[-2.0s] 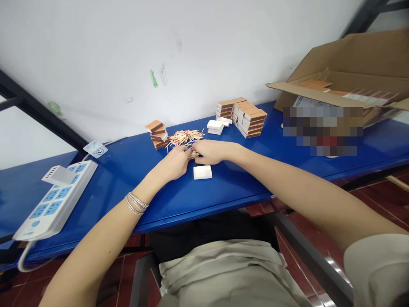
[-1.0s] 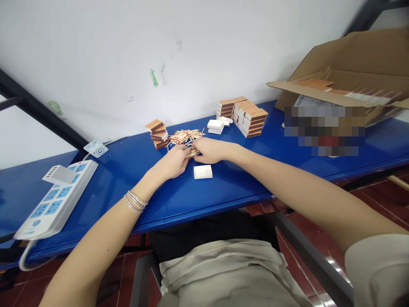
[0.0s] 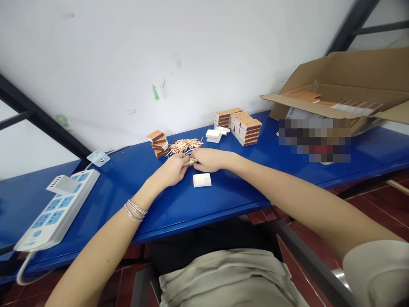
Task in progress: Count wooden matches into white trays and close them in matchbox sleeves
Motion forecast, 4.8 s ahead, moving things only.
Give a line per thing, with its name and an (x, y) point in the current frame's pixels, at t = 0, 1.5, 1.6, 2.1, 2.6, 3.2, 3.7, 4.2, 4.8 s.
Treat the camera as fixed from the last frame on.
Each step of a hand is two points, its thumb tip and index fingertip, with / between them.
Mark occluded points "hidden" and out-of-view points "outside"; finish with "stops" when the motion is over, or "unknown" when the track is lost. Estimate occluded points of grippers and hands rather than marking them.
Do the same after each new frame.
bunch of red-tipped wooden matches: (190, 161) (196, 164) (196, 164) (196, 164) (196, 164) (195, 166) (197, 176) (198, 177) (200, 179)
left hand: (189, 164)/(190, 168) (194, 169)/(196, 173) (195, 169)/(196, 174) (194, 169)/(194, 174) (195, 169)/(195, 173) (194, 170)/(195, 175) (197, 179)/(201, 181) (195, 179)/(201, 182) (194, 180)/(204, 178)
right hand: (194, 164)/(197, 165) (201, 169)/(205, 170) (201, 169)/(205, 170) (201, 168)/(205, 169) (201, 169)/(206, 169) (201, 173)/(205, 168) (201, 167)/(208, 164) (206, 184)/(204, 175) (206, 187)/(206, 176)

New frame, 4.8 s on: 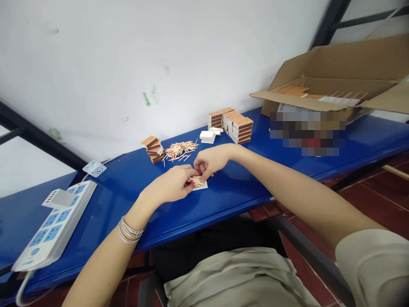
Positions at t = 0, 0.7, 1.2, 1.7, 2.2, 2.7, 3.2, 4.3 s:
white matchbox tray: (199, 184) (199, 183) (199, 183) (199, 182) (199, 180) (199, 181) (198, 173) (196, 163)
bunch of red-tipped wooden matches: (197, 182) (197, 182) (197, 181) (198, 180) (197, 179) (198, 180) (197, 172) (195, 162)
left hand: (191, 183)/(201, 180) (191, 184)/(200, 176) (203, 196)/(202, 175) (200, 186)/(202, 175) (199, 195)/(199, 176) (199, 191)/(200, 176) (199, 186)/(197, 161) (194, 179)/(184, 160)
right hand: (203, 189)/(203, 178) (204, 188)/(203, 178) (204, 188)/(203, 177) (212, 194)/(200, 178) (211, 190)/(201, 176) (211, 189)/(201, 176) (209, 180)/(198, 170) (205, 170)/(197, 162)

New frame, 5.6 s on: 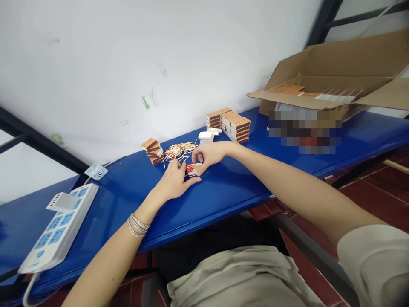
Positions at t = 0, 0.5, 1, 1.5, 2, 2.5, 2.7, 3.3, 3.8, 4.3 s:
left hand: (200, 177)/(189, 172) (202, 178)/(189, 164) (202, 175)/(187, 155) (202, 175)/(189, 157) (196, 174)/(191, 167) (196, 171)/(191, 167) (194, 167)/(187, 165) (194, 170)/(189, 167) stops
right hand: (199, 178)/(195, 164) (195, 176)/(193, 165) (193, 172)/(192, 162) (193, 171)/(191, 162) (198, 176)/(194, 164) (191, 165)/(194, 160) (190, 158)/(192, 154) (197, 170)/(193, 161) (192, 162)/(192, 161) (195, 165)/(192, 160)

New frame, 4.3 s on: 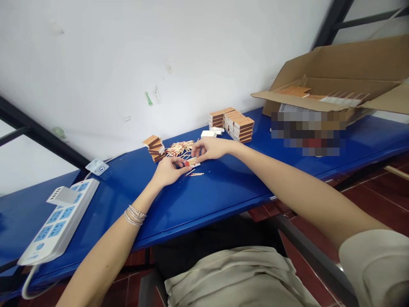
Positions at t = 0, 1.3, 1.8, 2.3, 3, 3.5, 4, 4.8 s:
left hand: (194, 168)/(188, 167) (194, 171)/(189, 167) (190, 165)/(184, 162) (189, 166)/(183, 162) (193, 179)/(184, 172) (194, 178)/(192, 178) (195, 176)/(195, 177) (193, 173)/(188, 161)
right hand: (197, 163)/(194, 159) (199, 167)/(196, 167) (195, 149)/(195, 150) (199, 157)/(198, 157) (202, 155)/(201, 156) (200, 155)/(199, 155) (204, 176)/(203, 176) (204, 182)/(204, 179)

